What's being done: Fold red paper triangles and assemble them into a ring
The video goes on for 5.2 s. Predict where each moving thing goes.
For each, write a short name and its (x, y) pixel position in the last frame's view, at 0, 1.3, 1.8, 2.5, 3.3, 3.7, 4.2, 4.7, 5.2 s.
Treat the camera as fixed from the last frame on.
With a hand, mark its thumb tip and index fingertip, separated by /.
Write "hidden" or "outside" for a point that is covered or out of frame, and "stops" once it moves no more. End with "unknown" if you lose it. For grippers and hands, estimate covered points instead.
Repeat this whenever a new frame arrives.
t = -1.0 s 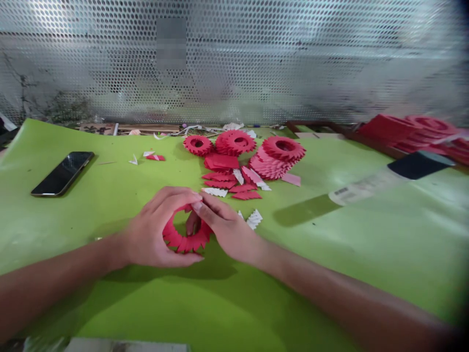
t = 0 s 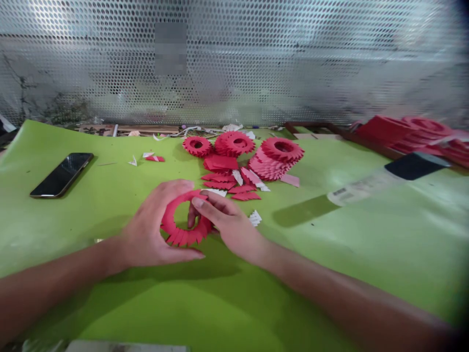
red paper ring: (186, 218) (187, 220) (186, 226) (200, 206) (198, 201) (194, 200) (196, 198) (193, 201) (190, 211)
left hand: (203, 252)/(197, 186) (205, 261)/(200, 187) (205, 255)/(202, 193) (195, 232)/(199, 220) (193, 226)/(194, 220) (186, 221)/(192, 215) (186, 218)/(188, 209) (187, 243)/(184, 203) (177, 199)/(179, 195)
right hand: (190, 196)/(190, 208) (189, 198)/(200, 217) (186, 200)/(195, 222) (197, 192)/(209, 214) (199, 191)/(206, 209) (192, 209)/(202, 213) (192, 216)/(199, 211) (197, 211)/(199, 214) (191, 223)/(192, 220)

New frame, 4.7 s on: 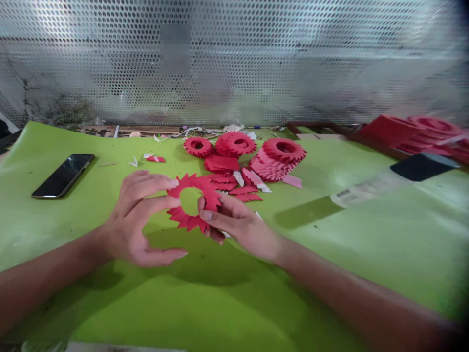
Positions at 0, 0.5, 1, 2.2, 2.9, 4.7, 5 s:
red paper ring: (193, 202) (191, 212) (188, 201) (190, 244) (188, 245) (182, 220) (182, 219)
left hand: (187, 245)/(184, 205) (177, 201)/(179, 196) (174, 196)/(174, 177) (201, 288)/(215, 204) (199, 275)/(213, 208) (186, 237)/(194, 198) (186, 237)/(193, 198)
right hand: (197, 213)/(200, 216) (191, 225)/(192, 222) (183, 227)/(195, 243) (187, 208)/(196, 232) (185, 216)/(201, 237) (229, 155)/(226, 130) (232, 161)/(223, 129)

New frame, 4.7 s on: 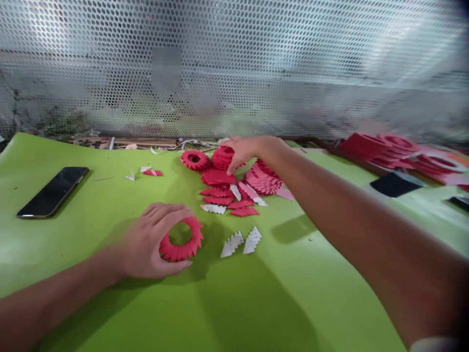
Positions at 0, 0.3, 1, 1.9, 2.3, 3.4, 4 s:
red paper ring: (181, 238) (181, 237) (180, 235) (174, 223) (171, 225) (179, 247) (180, 238)
left hand: (185, 256)/(194, 215) (186, 256)/(193, 215) (185, 255)/(192, 214) (185, 241)/(182, 199) (187, 246)/(178, 195) (192, 294)/(192, 206) (197, 281)/(186, 199)

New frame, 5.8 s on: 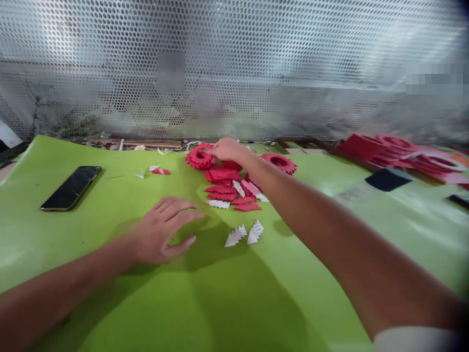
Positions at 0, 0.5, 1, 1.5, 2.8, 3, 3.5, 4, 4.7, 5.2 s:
red folded paper strip: (223, 197) (223, 197) (226, 210) (227, 215) (228, 216) (228, 216) (228, 216) (191, 216) (184, 223) (187, 221)
red folded paper strip: (244, 199) (244, 199) (244, 199) (244, 199) (244, 199) (244, 199) (244, 199) (244, 199) (235, 204) (220, 217)
red folded paper strip: (221, 190) (221, 190) (232, 205) (227, 204) (222, 199) stops
left hand: (192, 234)/(204, 217) (195, 221)/(193, 202) (195, 225)/(195, 208) (194, 229)/(196, 212) (190, 227)/(193, 211) (189, 227)/(192, 212) (191, 229)/(194, 215) (190, 219)/(193, 223) (195, 224)/(193, 230) (194, 221)/(199, 219)
right hand: (205, 153)/(209, 150) (224, 173)/(228, 174) (229, 207)/(223, 200) (221, 200)/(218, 194) (256, 205)/(248, 199) (258, 225)/(246, 217) (250, 202)/(247, 202) (215, 211)/(210, 208) (220, 201)/(213, 201) (221, 219)/(208, 217)

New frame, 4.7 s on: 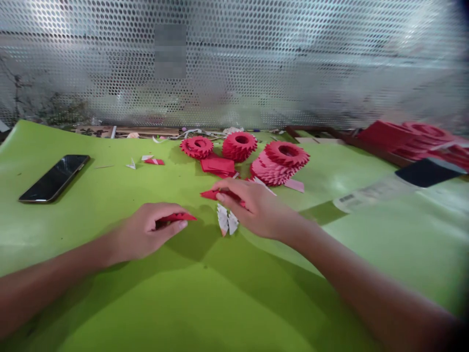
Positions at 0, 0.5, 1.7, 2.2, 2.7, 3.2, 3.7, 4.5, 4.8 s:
red folded paper strip: (178, 217) (181, 216) (168, 211) (171, 216) (177, 218) (178, 225) (179, 230) (177, 234) (178, 236)
red folded paper strip: (234, 198) (216, 214) (217, 214) (216, 215) (213, 219) (212, 225) (207, 230) (210, 232) (211, 241)
left hand: (188, 220)/(187, 225) (186, 216)/(194, 214) (176, 192)/(175, 224) (183, 203)/(179, 226) (184, 217)/(189, 224) (187, 229)/(195, 230) (190, 236)/(195, 242) (194, 240)/(187, 250) (197, 242)/(195, 248)
right hand: (217, 194)/(210, 194) (216, 216)/(202, 213) (215, 185)/(206, 223) (213, 190)/(207, 227) (207, 223)/(200, 218) (208, 226)/(202, 222) (206, 230)/(199, 230) (204, 234)/(201, 230) (200, 237)/(198, 239)

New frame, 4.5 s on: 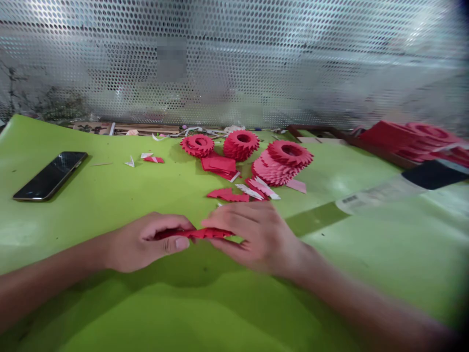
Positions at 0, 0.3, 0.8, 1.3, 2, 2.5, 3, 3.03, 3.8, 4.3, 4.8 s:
red folded paper strip: (176, 235) (177, 237) (181, 234) (178, 234) (177, 226) (170, 239) (168, 239) (168, 239) (172, 237) (174, 233) (171, 225)
red folded paper strip: (210, 234) (212, 243) (207, 244) (193, 235) (191, 223) (188, 236) (187, 238) (187, 238) (188, 237) (186, 231) (183, 223)
red folded paper strip: (221, 194) (221, 194) (221, 194) (221, 194) (225, 177) (221, 236) (216, 242) (217, 242) (212, 237) (221, 227) (226, 221)
left hand: (194, 242)/(187, 251) (197, 243)/(194, 249) (191, 244)/(198, 226) (186, 242)/(193, 231) (181, 230)/(198, 220) (194, 244)/(201, 230) (192, 243)/(201, 235) (192, 242)/(201, 235) (185, 242)/(198, 235) (180, 232)/(193, 225) (179, 226)/(188, 219)
right hand: (204, 235)/(202, 231) (200, 239)/(198, 240) (199, 245)/(200, 240) (227, 186)/(222, 181) (225, 177)/(217, 172) (220, 230)/(211, 229) (217, 239)/(205, 243) (217, 239)/(204, 245) (218, 239)/(211, 243) (219, 228)/(206, 220) (206, 219)/(227, 237)

